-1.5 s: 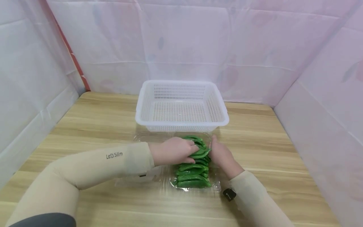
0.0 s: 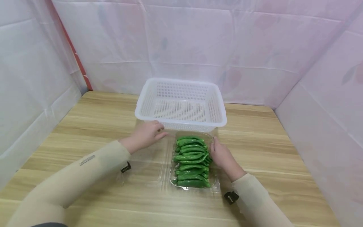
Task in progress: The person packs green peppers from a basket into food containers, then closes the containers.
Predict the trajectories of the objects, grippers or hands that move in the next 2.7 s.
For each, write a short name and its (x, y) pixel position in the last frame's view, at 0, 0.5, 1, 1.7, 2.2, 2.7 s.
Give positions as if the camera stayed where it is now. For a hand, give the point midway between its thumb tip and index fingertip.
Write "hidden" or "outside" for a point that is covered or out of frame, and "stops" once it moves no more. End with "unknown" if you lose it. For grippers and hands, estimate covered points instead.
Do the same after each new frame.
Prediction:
left hand: (169, 134) (133, 150) (131, 147) (136, 139) (141, 135) (148, 133)

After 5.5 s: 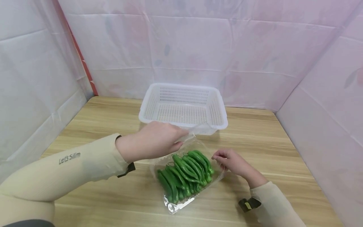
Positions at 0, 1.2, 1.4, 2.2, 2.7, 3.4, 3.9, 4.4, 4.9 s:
clear plastic clamshell container: (186, 171) (185, 159) (185, 157) (183, 155) stops
left hand: (188, 142) (188, 156) (187, 161) (183, 168) (160, 145) (157, 168) stops

